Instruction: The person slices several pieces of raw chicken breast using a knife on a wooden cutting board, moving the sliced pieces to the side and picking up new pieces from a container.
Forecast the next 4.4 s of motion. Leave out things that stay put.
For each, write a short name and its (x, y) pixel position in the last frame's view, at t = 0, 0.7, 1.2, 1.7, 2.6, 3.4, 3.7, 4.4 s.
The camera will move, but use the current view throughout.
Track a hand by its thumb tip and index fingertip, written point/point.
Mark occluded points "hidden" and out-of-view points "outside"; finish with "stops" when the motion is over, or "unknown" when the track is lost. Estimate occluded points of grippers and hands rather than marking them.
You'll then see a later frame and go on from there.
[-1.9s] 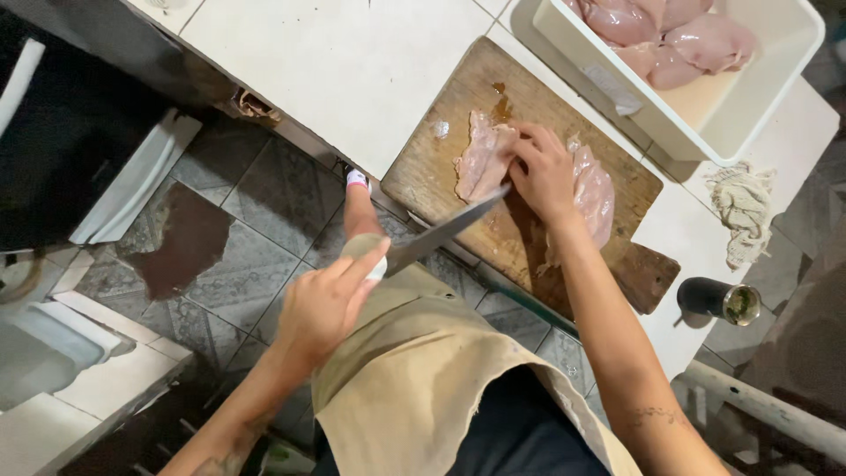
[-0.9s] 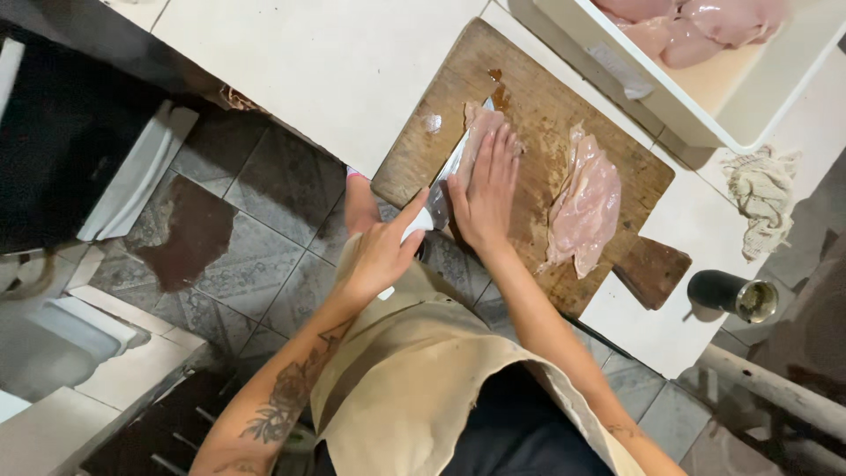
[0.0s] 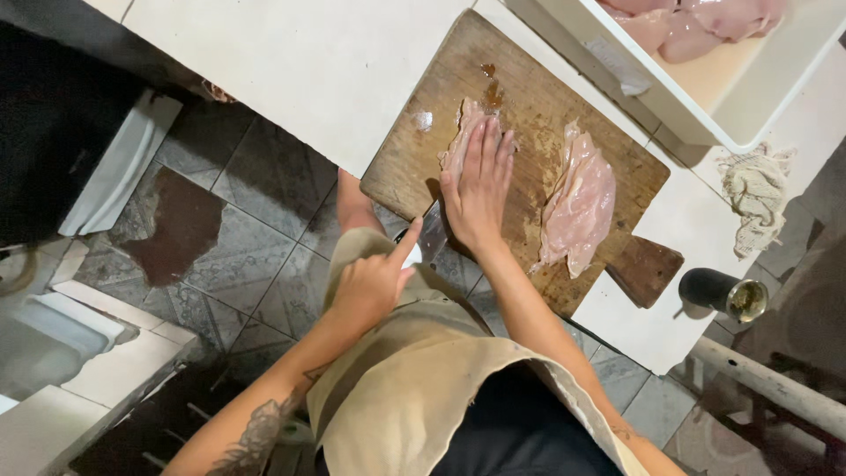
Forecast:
large knife with white handle: (431, 230) (403, 271) (444, 194) (468, 198) (458, 219) (391, 197) (372, 194) (387, 194)
small flat raw chicken piece: (465, 139) (465, 155) (482, 164) (465, 150) (483, 151) (469, 159) (466, 163) (590, 246)
thin raw chicken slice: hidden (484, 173) (500, 177) (495, 169) (629, 191) hidden hidden hidden
left hand: (411, 272)/(421, 222) (361, 325)/(358, 307) (430, 252)/(429, 204) (444, 276)/(455, 217) (432, 271)/(442, 218) (385, 250)/(381, 184) (367, 245)/(363, 188) (374, 247)/(372, 192)
right hand: (441, 172)/(479, 125) (500, 142)/(500, 145) (493, 149)/(509, 119) (496, 149)/(504, 131) (659, 182)/(671, 173) (470, 140)/(488, 113) (483, 145)/(487, 139) (589, 274)/(584, 257)

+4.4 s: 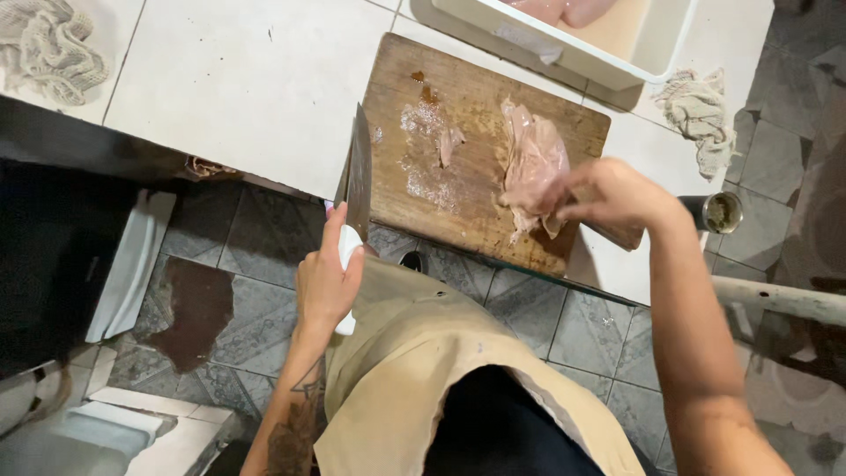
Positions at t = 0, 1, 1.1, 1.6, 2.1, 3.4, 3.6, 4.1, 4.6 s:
large knife with white handle: (357, 205) (337, 182) (328, 176) (280, 182) (304, 165) (273, 169) (279, 169) (288, 160) (292, 167)
small chicken scraps: (449, 143) (450, 159) (450, 140) (381, 91) (418, 149) (309, 18) stops
left hand: (357, 255)/(343, 207) (342, 233)/(326, 184) (333, 228)/(315, 179) (290, 232)/(263, 190) (312, 215)/(288, 169) (282, 218)/(256, 181) (287, 214)/(266, 181) (292, 206)/(271, 168) (297, 211)/(275, 172)
right hand: (553, 222)/(545, 209) (463, 172)/(462, 162) (459, 152)/(461, 139) (405, 99)/(402, 96) (429, 161)/(429, 151) outside outside outside (524, 6)/outside

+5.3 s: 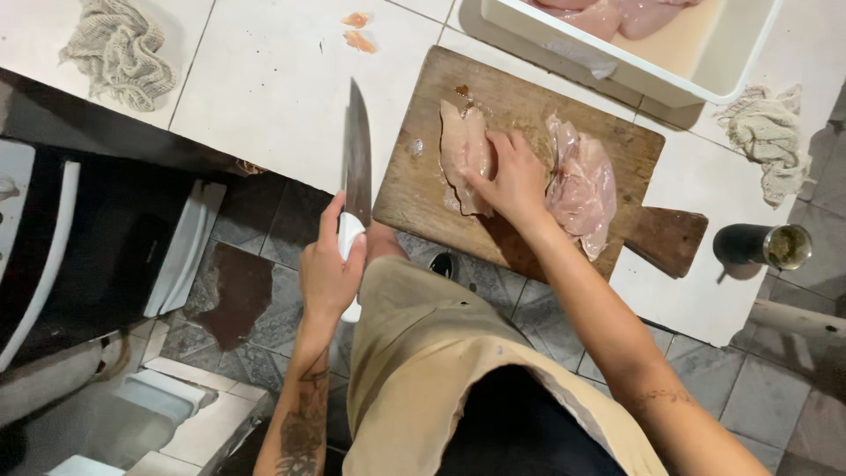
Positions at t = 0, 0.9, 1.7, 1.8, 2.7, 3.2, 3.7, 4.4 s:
large knife with white handle: (357, 192) (341, 203) (341, 190) (341, 184) (403, 207) (444, 186) (452, 193) (355, 203)
thick raw chicken breast: (465, 156) (476, 170) (467, 175) (461, 168) (473, 165) (457, 148) (458, 150) (436, 162)
narrow raw chicken tenderloin: hidden hidden hidden hidden hidden (509, 158) (522, 163) (484, 120)
left hand: (363, 239)/(343, 193) (352, 247)/(330, 205) (345, 238)/(325, 198) (348, 235)/(326, 203) (391, 240)/(387, 202) (425, 211)/(440, 177) (432, 213)/(452, 181) (333, 226)/(348, 190)
right hand: (462, 174)/(487, 136) (485, 157)/(454, 161) (463, 160)/(484, 122) (467, 133)/(491, 115) (502, 153)/(501, 146) (505, 164)/(515, 153) (521, 164)/(531, 151) (497, 101)/(510, 83)

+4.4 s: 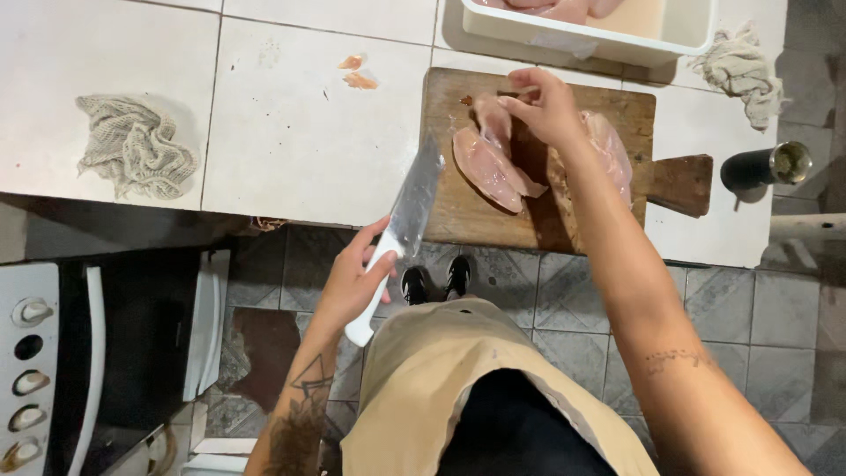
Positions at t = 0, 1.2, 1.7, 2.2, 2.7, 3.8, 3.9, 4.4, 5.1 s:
large knife with white handle: (403, 227) (368, 225) (413, 220) (484, 233) (509, 235) (512, 217) (510, 210) (513, 213) (542, 269)
narrow raw chicken tenderloin: (493, 122) (484, 116) (521, 129) (518, 192) (516, 195) hidden hidden hidden (528, 194)
left hand: (392, 254)/(391, 218) (362, 254)/(351, 221) (409, 262)/(394, 228) (482, 278)/(464, 245) (521, 278)/(498, 248) (533, 265)/(508, 237) (531, 255)/(506, 229) (534, 271)/(510, 240) (541, 334)/(545, 289)
right hand: (503, 102)/(509, 82) (487, 132)/(503, 128) (523, 140)/(538, 136) (548, 206)/(543, 177) (507, 208)/(510, 163) (501, 226)/(510, 161) (502, 224)/(510, 161) (498, 222)/(509, 160) (576, 141)/(530, 174)

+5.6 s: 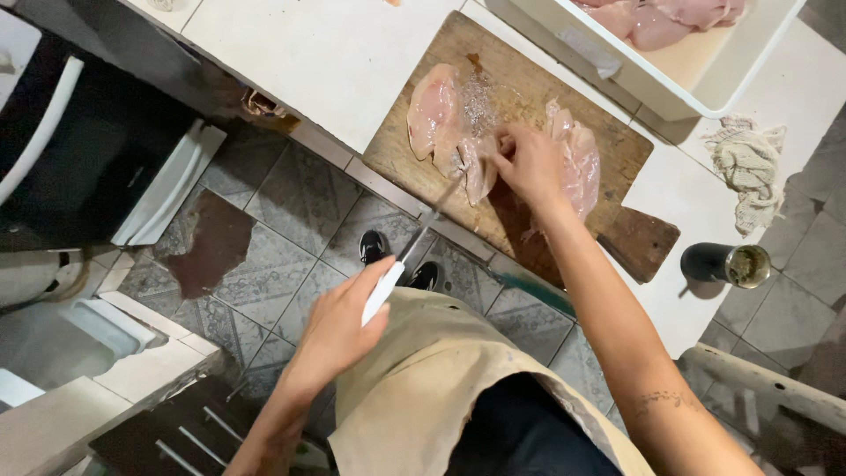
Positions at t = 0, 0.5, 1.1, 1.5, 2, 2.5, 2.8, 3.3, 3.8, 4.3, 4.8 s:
large knife with white handle: (418, 235) (402, 194) (397, 184) (362, 186) (324, 124) (321, 87) (341, 78) (402, 91) (419, 82) (435, 77) (451, 76)
thick raw chicken breast: (435, 115) (435, 115) (435, 115) (435, 115) (436, 111) (507, 88) (469, 104) (470, 101) (464, 101) stops
narrow raw chicken tenderloin: (478, 169) (474, 175) (612, 182) (579, 170) stops
left hand: (381, 311)/(395, 257) (396, 254)/(387, 219) (388, 241)/(378, 207) (352, 239)/(350, 207) (314, 174)/(310, 150) (306, 132)/(306, 110) (323, 118)/(326, 99) (360, 111)/(371, 88) (380, 95)/(397, 77) (396, 96)/(412, 71) (411, 99)/(427, 77)
right hand: (489, 153)/(493, 137) (467, 167)/(476, 151) (603, 183)/(612, 172) (608, 79)/(608, 79) (431, 131)/(456, 127) (504, 72)/(522, 58) (426, 175)/(429, 163) (432, 185)/(460, 134) (429, 130)/(470, 86) (418, 147)/(469, 92) (414, 147)/(473, 89)

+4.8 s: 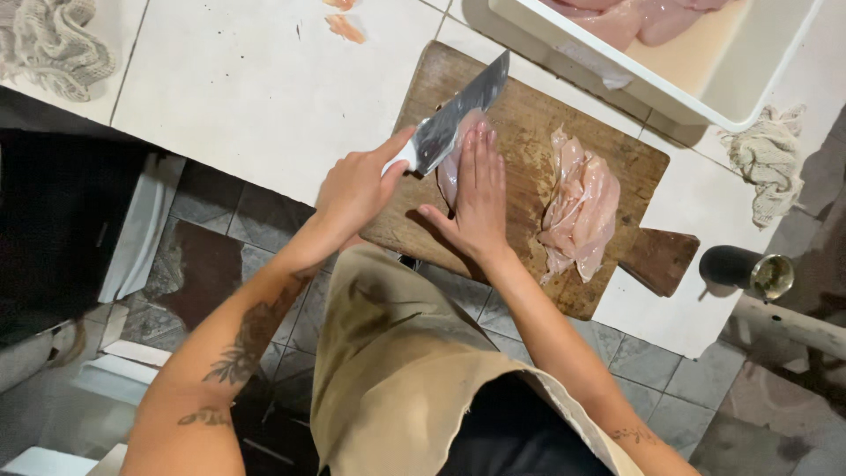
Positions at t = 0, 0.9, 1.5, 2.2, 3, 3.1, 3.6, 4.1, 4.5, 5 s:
large knife with white handle: (443, 130) (462, 140) (426, 200) (446, 180) (449, 198) (440, 223) (416, 307) (379, 266) (427, 226) (477, 213)
thick raw chicken breast: (459, 156) (457, 144) (456, 143) (458, 141) (456, 147) (455, 146) (460, 166) (465, 176) stops
thin raw chicken slice: hidden hidden hidden hidden hidden hidden hidden (516, 158) (518, 164) (507, 173)
left hand: (403, 166)/(415, 132) (427, 178)/(436, 146) (392, 248)/(398, 209) (420, 222)/(429, 183) (430, 248)/(432, 209) (425, 260)/(427, 222) (382, 349)/(380, 305) (365, 316)/(359, 313) (419, 275)/(407, 244) (472, 263)/(462, 212)
right hand: (413, 211)/(468, 135) (420, 210)/(472, 137) (426, 216)/(466, 139) (425, 214)/(466, 136) (422, 199)/(466, 132) (423, 194)/(466, 129) (451, 172)/(475, 152) (554, 140)/(557, 130) (504, 212)/(501, 191) (521, 160)/(544, 118)

